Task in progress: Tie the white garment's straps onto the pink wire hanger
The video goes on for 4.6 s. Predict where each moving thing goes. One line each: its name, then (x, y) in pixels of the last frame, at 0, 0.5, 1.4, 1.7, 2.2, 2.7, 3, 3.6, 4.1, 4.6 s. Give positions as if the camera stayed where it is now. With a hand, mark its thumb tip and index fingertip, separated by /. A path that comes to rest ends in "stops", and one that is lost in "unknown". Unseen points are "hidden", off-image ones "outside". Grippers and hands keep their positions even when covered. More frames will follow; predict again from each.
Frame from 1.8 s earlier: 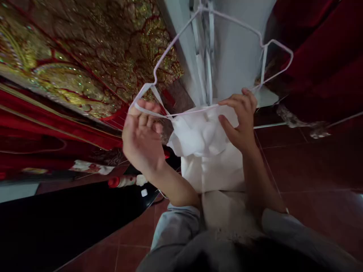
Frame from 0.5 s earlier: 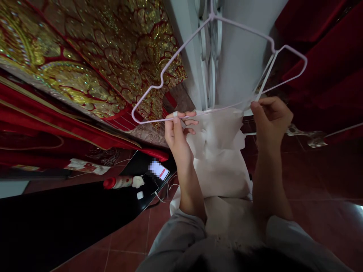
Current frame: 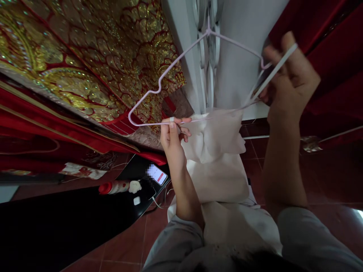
pink wire hanger: (209, 77) (217, 77) (220, 77) (224, 77) (217, 78) (218, 76) (216, 76) (216, 77) (211, 79) (215, 78)
left hand: (174, 119)/(179, 125) (178, 120)/(184, 125) (169, 100)/(166, 104) (164, 96)/(166, 109) (165, 118)/(165, 116) (168, 121)/(169, 122) (169, 119)/(171, 122) (171, 125)/(174, 121) (108, 104)/(142, 91) (177, 123)/(181, 124)
right hand: (266, 77)/(281, 40) (229, 129)/(237, 108) (217, 132)/(227, 119) (218, 131)/(229, 119) (211, 133)/(216, 117) (302, 75)/(310, 65) (262, 81)/(273, 57) (211, 129)/(212, 117) (212, 132)/(211, 118) (215, 132)/(214, 119)

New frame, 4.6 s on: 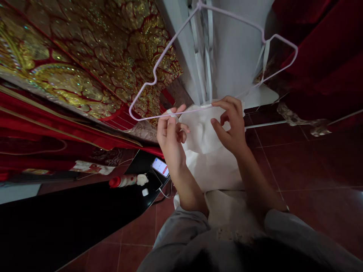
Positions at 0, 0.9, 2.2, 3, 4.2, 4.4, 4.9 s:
left hand: (172, 114)/(177, 115) (173, 111)/(177, 115) (172, 110)/(179, 115) (152, 110)/(139, 99) (155, 107)/(163, 109) (156, 105)/(164, 108) (161, 108)/(169, 110)
right hand: (213, 121)/(211, 106) (253, 96)/(248, 99) unknown

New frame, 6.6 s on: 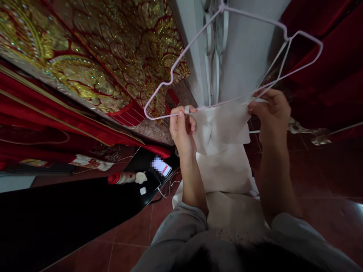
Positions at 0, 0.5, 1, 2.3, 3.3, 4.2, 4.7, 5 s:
pink wire hanger: (228, 60) (230, 59) (229, 59) (238, 60) (237, 59) (238, 58) (232, 59) (230, 61)
left hand: (181, 109)/(186, 113) (182, 107)/(188, 113) (185, 108)/(192, 115) (164, 117)/(172, 115) (185, 94)/(182, 95) (174, 105)/(174, 108) (172, 106)/(171, 112) (173, 107)/(169, 111)
right hand: (252, 103)/(263, 94) (280, 71)/(295, 21) (277, 60)/(302, 15) (232, 116)/(239, 96) (234, 110)/(240, 97) (244, 102)/(279, 59) (314, 54)/(321, 42) (283, 55)/(303, 46)

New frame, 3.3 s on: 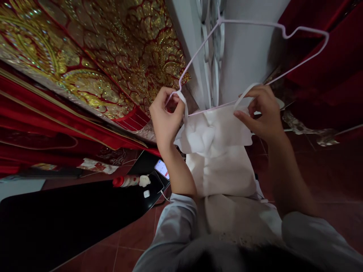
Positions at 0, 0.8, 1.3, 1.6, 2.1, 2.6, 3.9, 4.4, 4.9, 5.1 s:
pink wire hanger: (234, 65) (235, 64) (229, 65) (227, 66) (227, 68) (230, 66) (226, 67) stops
left hand: (185, 99)/(182, 101) (175, 110)/(175, 113) (173, 111)/(172, 116) (174, 111)/(170, 116) (176, 112)/(171, 117) (189, 119)/(187, 116) (178, 117)/(181, 117) stops
right hand: (233, 113)/(239, 100) (243, 105)/(275, 63) (310, 57)/(317, 44) (279, 59)/(298, 49) (244, 90)/(276, 34) (218, 121)/(217, 107) (229, 120)/(230, 106) (256, 97)/(258, 100) (279, 72)/(314, 17) (272, 75)/(299, 22)

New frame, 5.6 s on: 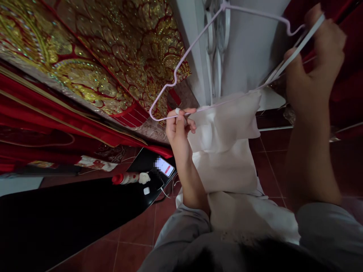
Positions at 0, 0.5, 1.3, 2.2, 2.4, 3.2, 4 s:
pink wire hanger: (233, 57) (244, 54) (241, 57) (235, 61) (235, 58) (235, 56) (232, 59)
left hand: (181, 111)/(183, 116) (184, 112)/(186, 116) (163, 118)/(154, 110) (175, 107)/(179, 109) (177, 106)/(181, 110) (170, 104)/(176, 111) (172, 103)/(179, 111)

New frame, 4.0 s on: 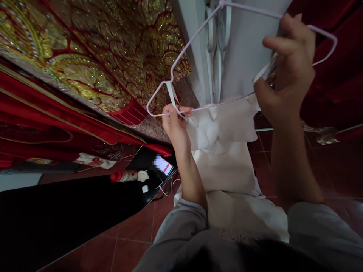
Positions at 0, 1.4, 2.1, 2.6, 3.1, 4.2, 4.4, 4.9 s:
pink wire hanger: (231, 56) (233, 58) (230, 56) (231, 55) (238, 54) (239, 55) (240, 55) (235, 57)
left hand: (170, 101)/(177, 109) (176, 109)/(182, 110) (173, 109)/(180, 114) (177, 108)/(183, 113) (177, 108)/(183, 113) (164, 118)/(151, 103) (186, 103)/(172, 91) (160, 90)/(157, 86)
right hand: (257, 82)/(268, 41) (224, 117)/(221, 102) (278, 89)/(272, 86) (284, 49)/outside (333, 87)/outside (235, 115)/(237, 99) (234, 114)/(238, 99) (232, 114)/(235, 102)

